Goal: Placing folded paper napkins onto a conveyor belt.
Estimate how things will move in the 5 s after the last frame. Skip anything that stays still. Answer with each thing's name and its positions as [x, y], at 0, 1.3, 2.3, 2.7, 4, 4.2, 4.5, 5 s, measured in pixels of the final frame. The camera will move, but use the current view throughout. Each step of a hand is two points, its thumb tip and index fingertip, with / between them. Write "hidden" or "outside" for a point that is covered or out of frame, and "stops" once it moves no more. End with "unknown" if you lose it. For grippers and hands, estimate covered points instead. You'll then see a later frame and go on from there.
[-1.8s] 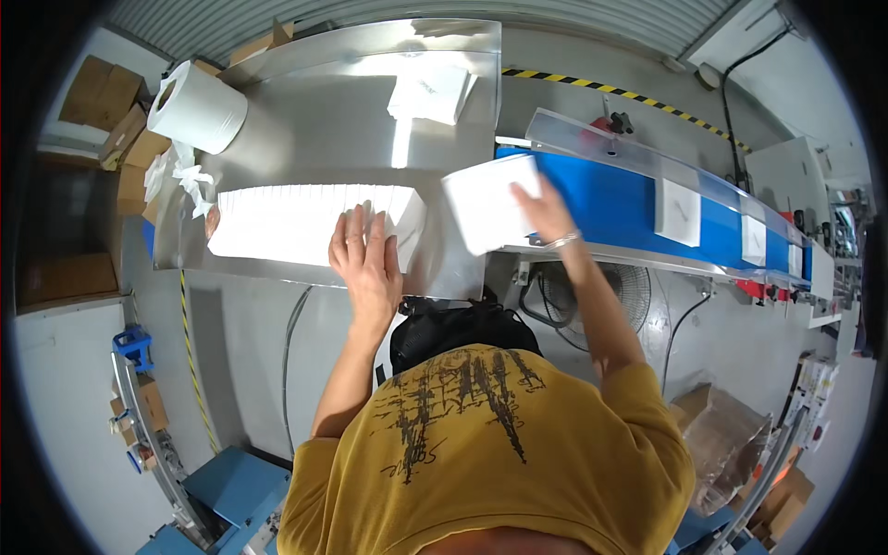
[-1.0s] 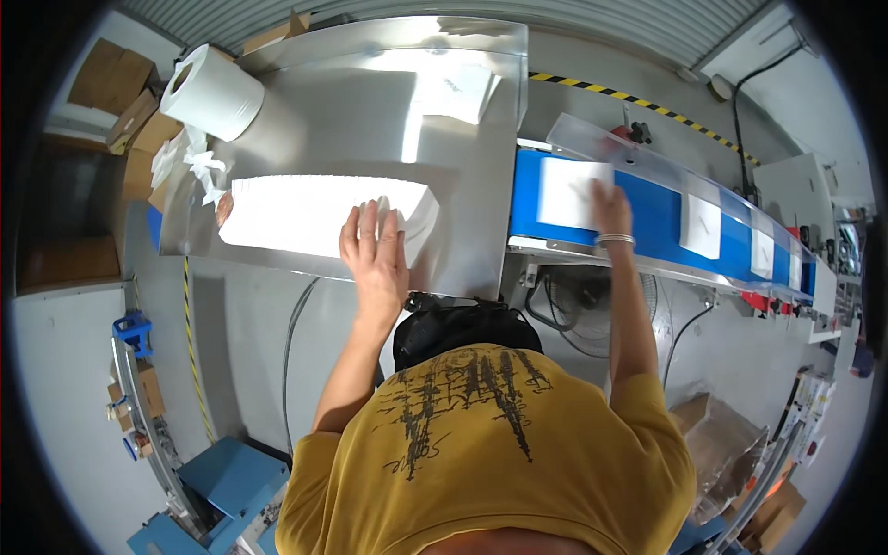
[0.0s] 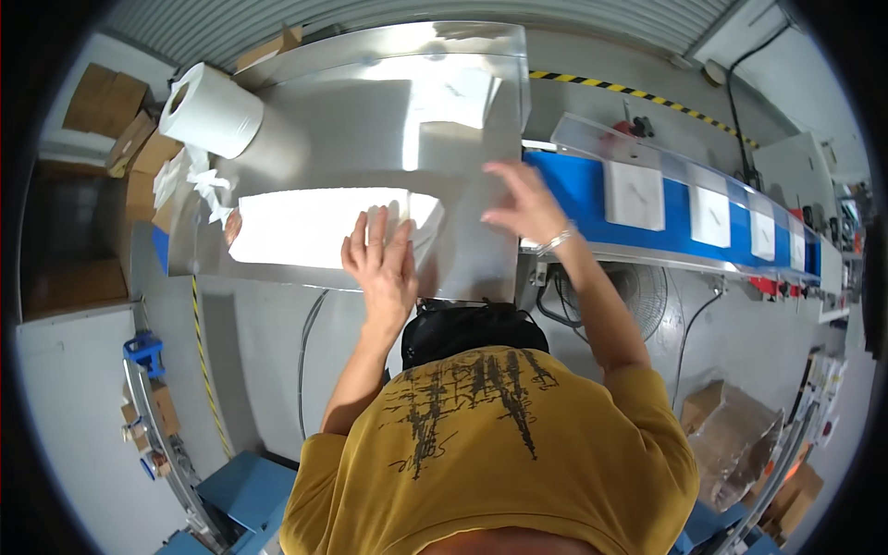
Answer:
folded white napkin bundle: hidden [542, 191] [773, 237] [773, 237] [773, 237] [773, 237] [773, 237] hidden
folded white napkin bundle: hidden hidden [355, 220] [558, 188] [717, 216] stops
folded white napkin bundle: hidden hidden hidden hidden [415, 214] [541, 188] [597, 188] [597, 188]
folded white napkin bundle: hidden hidden hidden hidden hidden hidden [373, 218] [565, 185]
left hand: [402, 247]/[408, 224] [377, 238]/[370, 215] [380, 244]/[378, 217] [358, 241]/[354, 215] [362, 241]/[335, 211] [343, 235]/[337, 209] [352, 247]/[355, 225] [334, 236]/[331, 212]
right hand: [491, 217]/[488, 169] [583, 177]/[586, 182] [415, 235]/[403, 204] [592, 195]/[590, 172] [448, 205]/[452, 188] [575, 197]/[568, 173] [435, 217]/[427, 170] [576, 188]/[593, 173]

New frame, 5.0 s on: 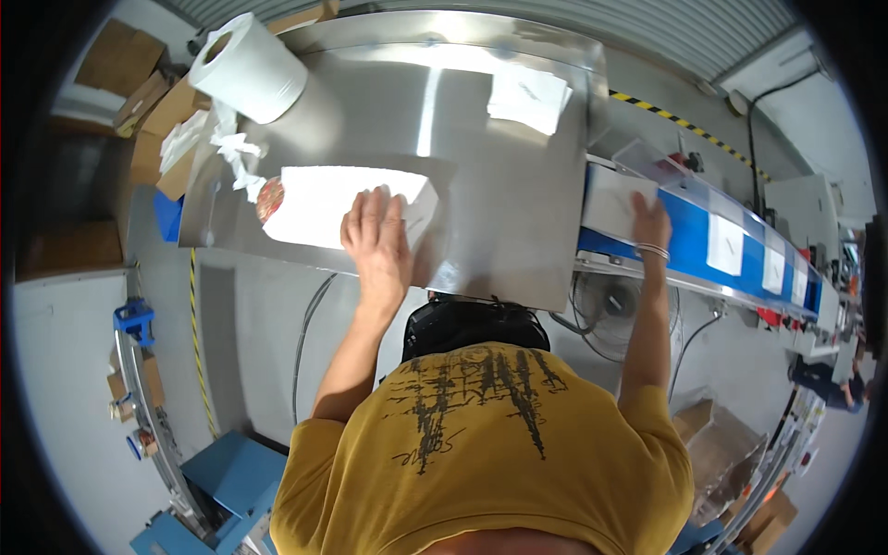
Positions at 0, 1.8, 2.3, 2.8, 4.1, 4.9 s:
row of folded white napkins: [350, 208] [350, 208] [350, 208] [350, 208] [484, 240] [488, 239]
folded white napkin bundle: [617, 204] [798, 275] hidden hidden hidden hidden
folded white napkin bundle: hidden [510, 202] [674, 229] [674, 229] [674, 229] hidden
folded white napkin bundle: hidden hidden [412, 207] [616, 207] [817, 298] [817, 298]
folded white napkin bundle: hidden hidden hidden hidden [598, 260] [684, 223]
left hand: [394, 226]/[396, 199] [373, 214]/[365, 185] [385, 230]/[391, 213] [352, 220]/[342, 190] [510, 261]/[519, 236] [487, 252]/[492, 226]
right hand: [622, 206]/[638, 194] [545, 195]/[542, 181] [453, 216]/[448, 170] [628, 202]/[647, 202] [537, 251]/[535, 197] [690, 208]/[699, 213]

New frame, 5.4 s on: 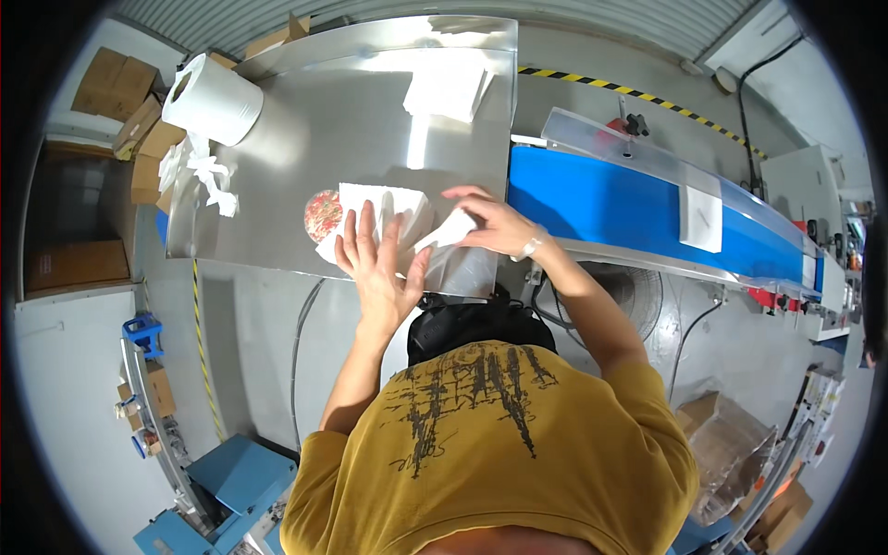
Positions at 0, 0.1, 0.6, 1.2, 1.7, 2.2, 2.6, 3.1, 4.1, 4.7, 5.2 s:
row of folded white napkins: [380, 222] [377, 223] [376, 221] [383, 228] [369, 225] [371, 211] [372, 220] [356, 203] hidden hidden hidden
folded white napkin bundle: [447, 230] [480, 224] [667, 210] [667, 210] [667, 210] [667, 210] hidden hidden hidden hidden hidden
folded white napkin bundle: hidden hidden [432, 229] [625, 195] [761, 252] [761, 252] [761, 252] [761, 252] hidden hidden hidden
folded white napkin bundle: hidden hidden hidden hidden [504, 203] [664, 212] [664, 212] [664, 212] [664, 212] hidden hidden
folded white napkin bundle: hidden hidden hidden hidden hidden [410, 223] [584, 184] [680, 211] [680, 211] [680, 211] hidden
folded white napkin bundle: hidden hidden hidden hidden hidden hidden hidden [407, 219] [733, 235] [733, 235] hidden
folded white napkin bundle: hidden hidden hidden hidden hidden hidden hidden hidden [561, 223] [654, 212] [749, 247]
left hand: [420, 250]/[402, 218] [400, 241]/[386, 214] [405, 252]/[413, 231] [385, 242]/[385, 220] [366, 237]/[362, 211] [389, 245]/[390, 226] [363, 234]/[359, 213] [369, 236]/[331, 201] [525, 202]/[524, 195] [601, 204]/[595, 192] [409, 198]/[416, 182]
right hand: [459, 239]/[447, 206] [498, 211]/[502, 195] [501, 223]/[498, 174] [614, 179]/[642, 166] [531, 184]/[534, 184] [429, 238]/[421, 190] [599, 185]/[612, 177] [427, 216]/[430, 194] [581, 187]/[552, 181] [668, 215]/[666, 214] [663, 235]/[687, 228]

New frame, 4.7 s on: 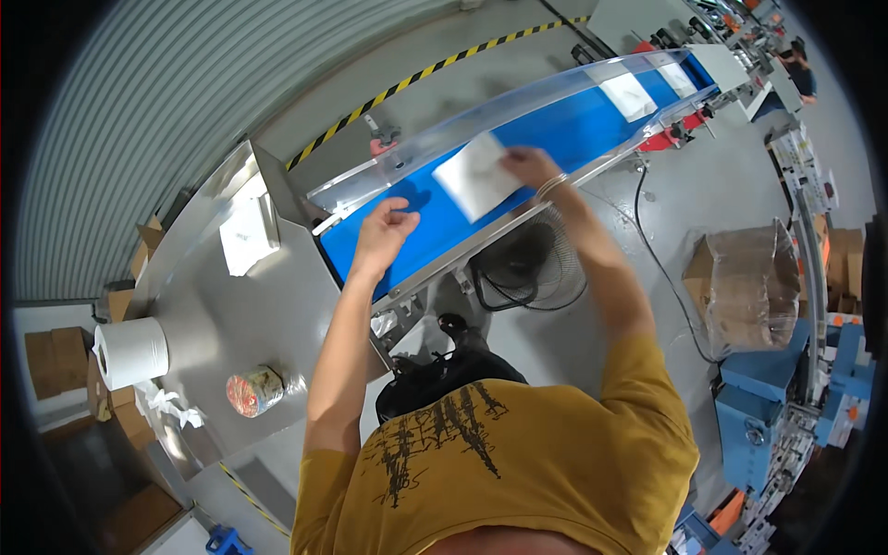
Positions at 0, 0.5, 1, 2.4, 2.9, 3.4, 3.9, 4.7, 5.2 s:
red can: hidden hidden [618, 548] [606, 551] outside stops
tin can with whitish top: hidden hidden [635, 554] [635, 554] [635, 554] outside outside stops
long ridged stack of white napkins: hidden hidden outside outside outside outside [652, 553] outside [654, 543]
folded white napkin bundle: [479, 175] [593, 119] [593, 119] hidden hidden hidden hidden hidden hidden
left hand: [417, 219]/[410, 210] [287, 334]/[282, 318] [269, 326]/[258, 310] [597, 549]/[613, 540] outside [621, 551]/[641, 547] [643, 528]/[658, 516] [655, 532]/[649, 526] [650, 537]/[656, 521]
right hand: [501, 160]/[502, 159] [504, 185]/[518, 161] [441, 385]/[454, 378] outside outside outside [627, 553]/[646, 550] outside outside

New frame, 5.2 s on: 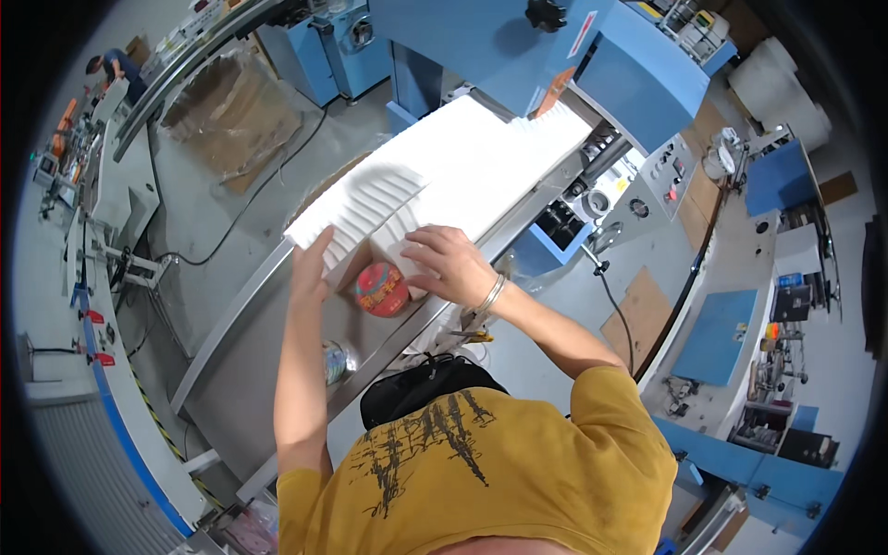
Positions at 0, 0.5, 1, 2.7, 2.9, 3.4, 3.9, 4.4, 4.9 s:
long ridged stack of white napkins: [388, 178] [380, 185] [382, 185] [312, 256] [251, 343] [230, 374] [243, 365] [242, 380] [247, 375]
left hand: [329, 228]/[322, 219] [324, 234]/[303, 235] [325, 236]/[310, 233] [268, 296]/[255, 297] [197, 388]/[207, 376] [199, 411]/[209, 398] [216, 409]/[214, 396] [227, 434]/[221, 428] [225, 431]/[225, 424]
right hand: [414, 280]/[407, 251] [470, 128]/[466, 126] [466, 102]/[471, 101] [340, 182]/[382, 178] [269, 266]/[314, 254] [246, 348]/[278, 306] [258, 314]/[277, 273] [246, 332]/[258, 296] [267, 302]/[288, 255]

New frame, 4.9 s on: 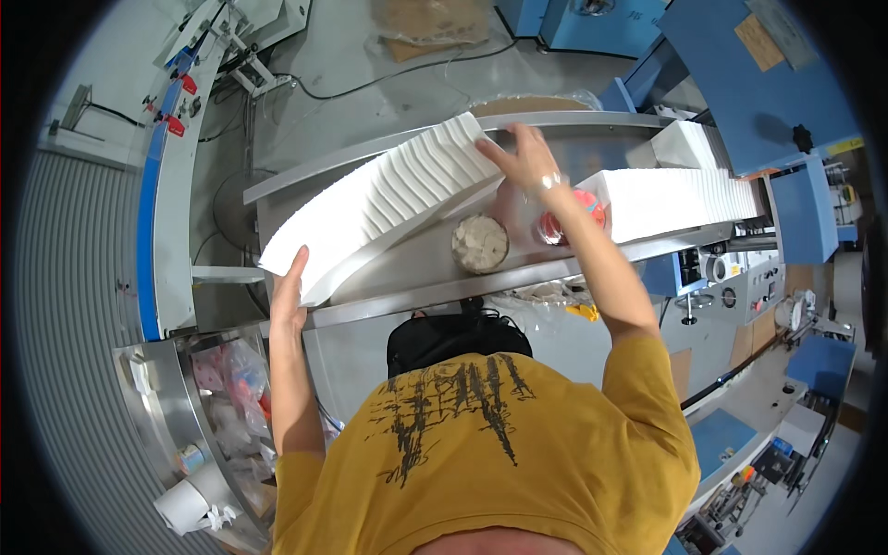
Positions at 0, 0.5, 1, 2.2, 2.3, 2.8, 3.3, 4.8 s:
can with floral lid: [190, 458] [190, 458] [190, 458] [190, 458] [190, 458] [190, 458] [190, 458] [190, 484]
tin can with whitish top: [479, 243] [560, 183] [651, 152] [643, 155] [643, 155] hidden hidden hidden
long ridged stack of white napkins: [377, 205] [378, 201] [394, 201] [371, 215] [373, 216] [337, 240] [182, 362] [178, 416]
left hand: [303, 248]/[295, 243] [290, 256]/[295, 250] [296, 252]/[293, 245] [309, 238]/[312, 235] [321, 239]/[323, 229] [296, 281]/[278, 256] [184, 405]/[174, 394] [188, 461]/[196, 480]
right hand: [475, 152]/[509, 129] [544, 208]/[582, 138] [643, 151]/[656, 123] [448, 170]/[456, 175] [436, 193]/[448, 189] [417, 218]/[423, 186] [182, 320]/[183, 290] [152, 377]/[167, 366]

